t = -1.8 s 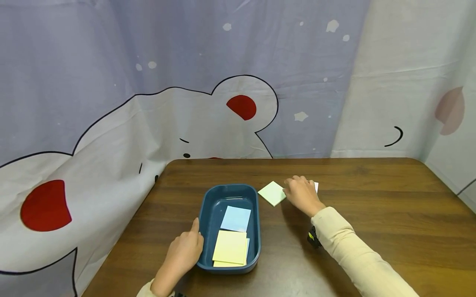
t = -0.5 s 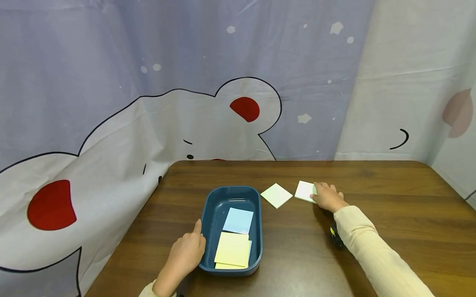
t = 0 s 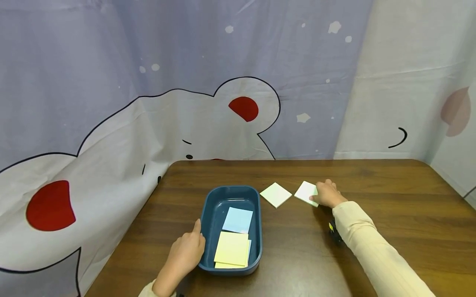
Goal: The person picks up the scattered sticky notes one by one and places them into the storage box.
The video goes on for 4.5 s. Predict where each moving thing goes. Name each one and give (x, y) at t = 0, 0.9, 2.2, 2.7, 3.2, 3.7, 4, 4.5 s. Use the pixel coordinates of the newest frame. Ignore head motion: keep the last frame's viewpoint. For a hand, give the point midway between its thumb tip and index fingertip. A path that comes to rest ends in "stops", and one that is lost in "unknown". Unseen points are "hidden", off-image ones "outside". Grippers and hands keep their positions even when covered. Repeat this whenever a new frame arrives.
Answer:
pale green sticky note pad: (308, 194) (309, 194) (243, 204) (235, 214) (234, 218) stops
right hand: (312, 194) (316, 188) (249, 193) (237, 201) (238, 208) (241, 210) (241, 211) (235, 204)

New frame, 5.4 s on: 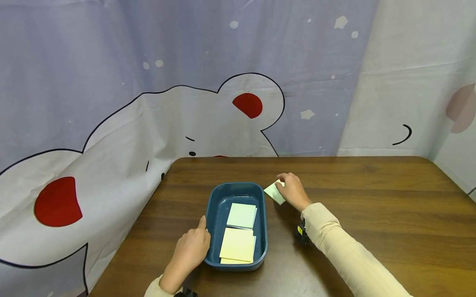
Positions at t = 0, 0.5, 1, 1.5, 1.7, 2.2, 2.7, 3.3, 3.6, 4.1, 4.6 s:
pale green sticky note pad: (278, 192) (279, 191) (280, 191) (280, 192) (280, 191) (281, 195) (282, 197) (283, 190) (281, 188) (262, 194) (244, 206)
right hand: (275, 179) (280, 191) (280, 193) (280, 195) (281, 192) (287, 191) (285, 186) (285, 179) (283, 175) (264, 182) (245, 193)

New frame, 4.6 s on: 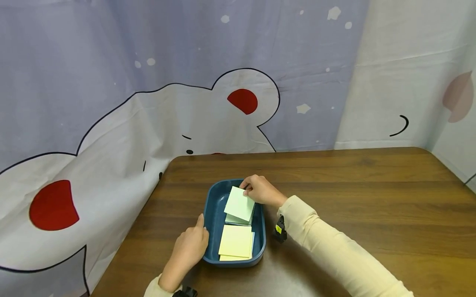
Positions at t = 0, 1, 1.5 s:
right hand: (242, 190) (242, 199) (247, 202)

